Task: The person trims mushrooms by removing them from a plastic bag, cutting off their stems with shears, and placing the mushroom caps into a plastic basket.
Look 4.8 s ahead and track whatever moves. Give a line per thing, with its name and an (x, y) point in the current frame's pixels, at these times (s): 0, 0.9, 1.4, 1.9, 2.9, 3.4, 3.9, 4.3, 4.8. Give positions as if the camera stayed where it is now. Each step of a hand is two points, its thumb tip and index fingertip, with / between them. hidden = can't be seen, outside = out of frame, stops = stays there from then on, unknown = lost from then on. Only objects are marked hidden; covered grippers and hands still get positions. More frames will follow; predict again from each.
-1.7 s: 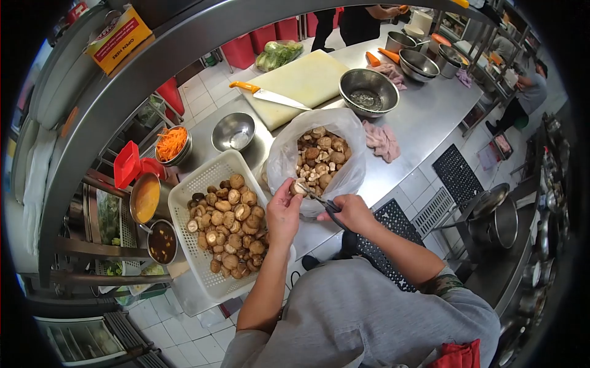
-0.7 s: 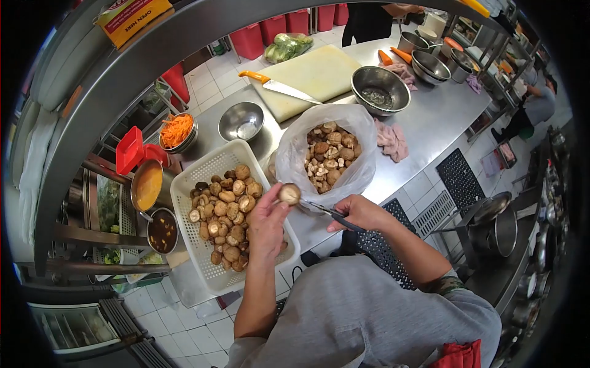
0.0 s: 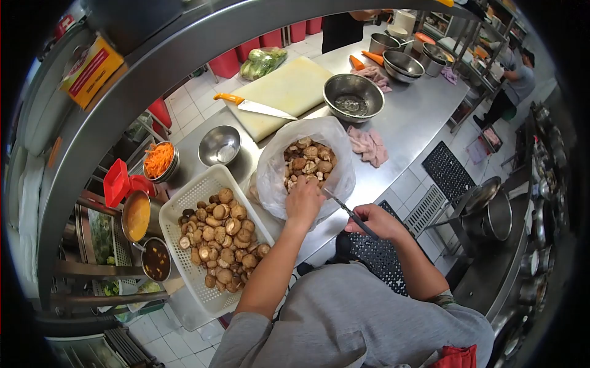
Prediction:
black-handled kitchen shears: (348, 211) (344, 210) (330, 210) (324, 212) (289, 229) (339, 216) (357, 204) (319, 205) (321, 213)
brown shiitake mushroom: hidden (307, 191) (303, 200) (298, 197) (250, 219) hidden hidden hidden hidden
brown shiitake mushroom: hidden hidden hidden hidden hidden hidden (315, 172) (289, 196) (294, 194)
left hand: (320, 193)/(317, 187) (310, 196)/(301, 185) (298, 205)/(294, 194) (291, 199)/(289, 192) (242, 225)/(243, 213) (308, 176)/(301, 167) (314, 182)/(308, 166) (292, 205)/(281, 190) (292, 201)/(282, 188)
right hand: (344, 229)/(355, 229) (338, 229)/(355, 222) (333, 227)/(347, 214) (319, 227)/(335, 221) (291, 247)/(307, 241) (336, 231)/(347, 233) (350, 222)/(366, 218) (320, 224)/(337, 209) (313, 227)/(329, 228)

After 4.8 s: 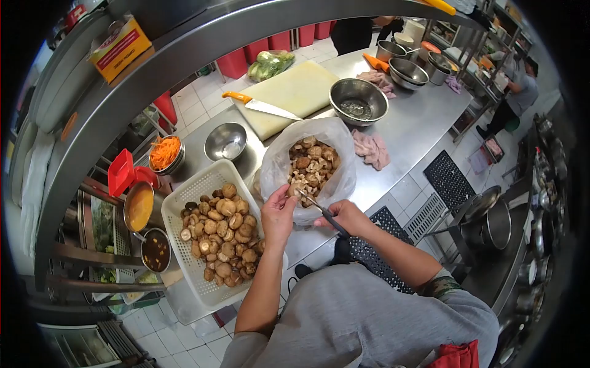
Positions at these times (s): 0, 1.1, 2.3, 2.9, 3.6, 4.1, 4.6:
black-handled kitchen shears: (323, 210) (307, 226) (327, 199) (331, 204) (317, 215) (335, 222) (360, 185)
brown shiitake mushroom: (298, 190) (256, 205) hidden hidden hidden hidden hidden
brown shiitake mushroom: hidden hidden (299, 188) (295, 192) (289, 198) (230, 214) hidden
left hand: (295, 197)/(286, 184) (253, 213)/(246, 201) (293, 191)/(291, 186) (291, 193)/(290, 190) (282, 199)/(284, 193) (227, 217)/(222, 209) (308, 190)/(304, 181)
right hand: (315, 223)/(329, 226) (301, 240)/(321, 238) (326, 218)/(343, 205) (326, 210)/(328, 223) (311, 232)/(325, 230) (335, 240)/(349, 229) (355, 201)/(369, 199)

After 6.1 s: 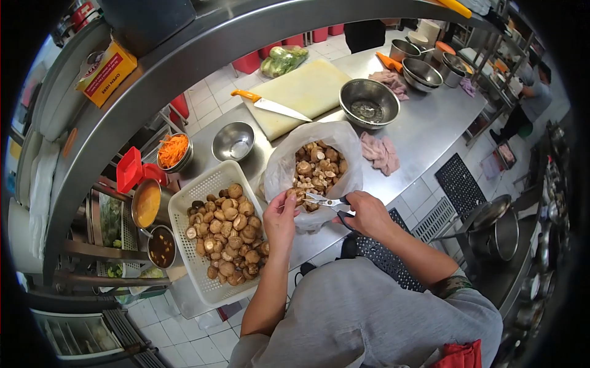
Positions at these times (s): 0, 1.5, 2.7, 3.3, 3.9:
black-handled kitchen shears: (330, 202) (332, 211) (346, 197) (325, 199) (329, 214)
brown shiitake mushroom: (297, 196) (293, 203) (299, 194) (288, 191) (247, 207)
left hand: (291, 196)/(290, 192) (288, 201)/(291, 196) (298, 198)/(292, 185) (281, 188)/(281, 186) (240, 208)/(242, 205)
right hand: (335, 222)/(350, 207) (323, 230)/(341, 222) (343, 213)/(353, 213) (329, 224)/(342, 212) (329, 229)/(341, 218)

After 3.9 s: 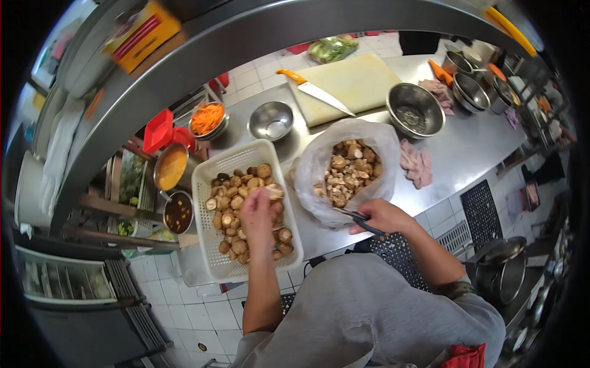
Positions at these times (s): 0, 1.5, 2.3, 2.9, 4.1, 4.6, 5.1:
black-handled kitchen shears: (355, 216) (374, 220) (376, 202) (372, 201) (364, 207) (360, 213) (390, 205)
brown shiitake mushroom: hidden hidden (348, 188) (348, 194) (340, 187) (329, 192) hidden
left hand: (267, 192)/(270, 188) (342, 172)/(343, 164) (352, 195)/(342, 180) (350, 201)/(344, 192) (335, 192)/(330, 182) (320, 198)/(316, 187) (365, 172)/(356, 160)
right hand: (352, 232)/(365, 223) (364, 236)/(372, 233) (376, 222)/(390, 210) (380, 216)/(390, 205) (363, 232)/(374, 223) (363, 234)/(378, 228) (385, 220)/(391, 222)

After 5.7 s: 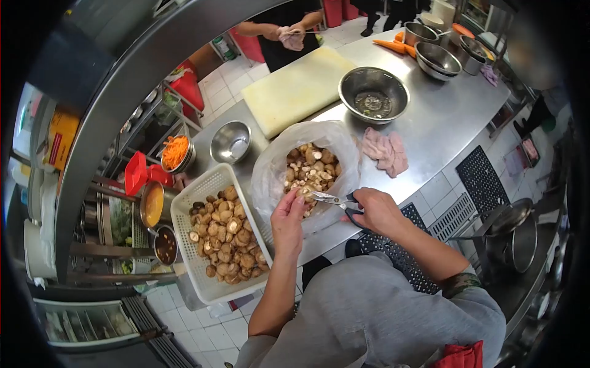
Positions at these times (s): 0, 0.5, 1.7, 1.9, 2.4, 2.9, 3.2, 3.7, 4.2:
black-handled kitchen shears: (339, 201) (326, 205) (341, 203) (334, 213) (331, 212) (363, 210) (354, 207) (344, 200) (329, 204)
brown shiitake mushroom: (305, 195) (297, 203) (290, 203) (295, 200) (297, 198) (196, 233) hidden hidden hidden
brown shiitake mushroom: hidden hidden hidden hidden hidden hidden hidden (314, 190) (300, 201)
left hand: (299, 198)/(298, 188) (291, 209)/(287, 195) (283, 207)/(283, 196) (289, 203)/(286, 191) (291, 202)/(288, 190) (202, 234)/(189, 232) (315, 165)/(307, 150) (317, 200)/(311, 182) (300, 208)/(295, 192)
right hand: (346, 219)/(360, 205) (337, 222)/(345, 203) (336, 225)/(355, 216) (334, 237)/(351, 224) (327, 232)/(347, 222) (359, 227)/(371, 225) (353, 227)/(363, 222) (348, 223)/(366, 208) (333, 222)/(347, 206)

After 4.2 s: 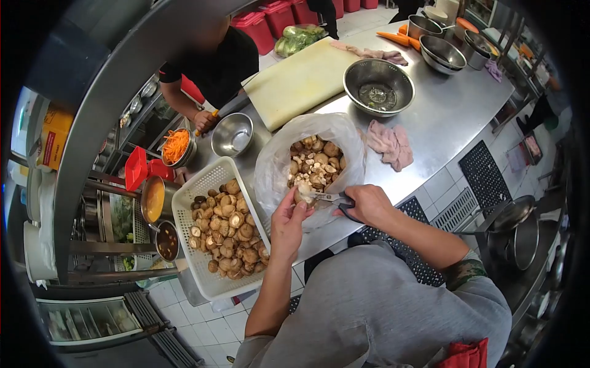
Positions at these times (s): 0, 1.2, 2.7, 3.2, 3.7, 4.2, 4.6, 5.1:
black-handled kitchen shears: (334, 198) (364, 217) (343, 200) (345, 194) (335, 198) (338, 202) (338, 217) (345, 219)
brown shiitake mushroom: (304, 195) (219, 226) hidden hidden hidden hidden hidden hidden
brown shiitake mushroom: hidden hidden (308, 182) (312, 183) (305, 186) (299, 190) (304, 196) (245, 209)
left hand: (304, 202)/(300, 186) (219, 233)/(210, 225) (301, 175)/(308, 175) (305, 182)/(308, 180) (298, 183)/(302, 185) (290, 189)/(295, 188) (293, 197)/(298, 193) (238, 212)/(236, 206)
right hand: (338, 216)/(353, 200) (361, 237)/(372, 228) (346, 221)/(361, 207) (350, 210)/(361, 195) (341, 214)/(353, 204) (332, 217)/(340, 222) (332, 237)/(342, 230) (345, 238)/(360, 229)

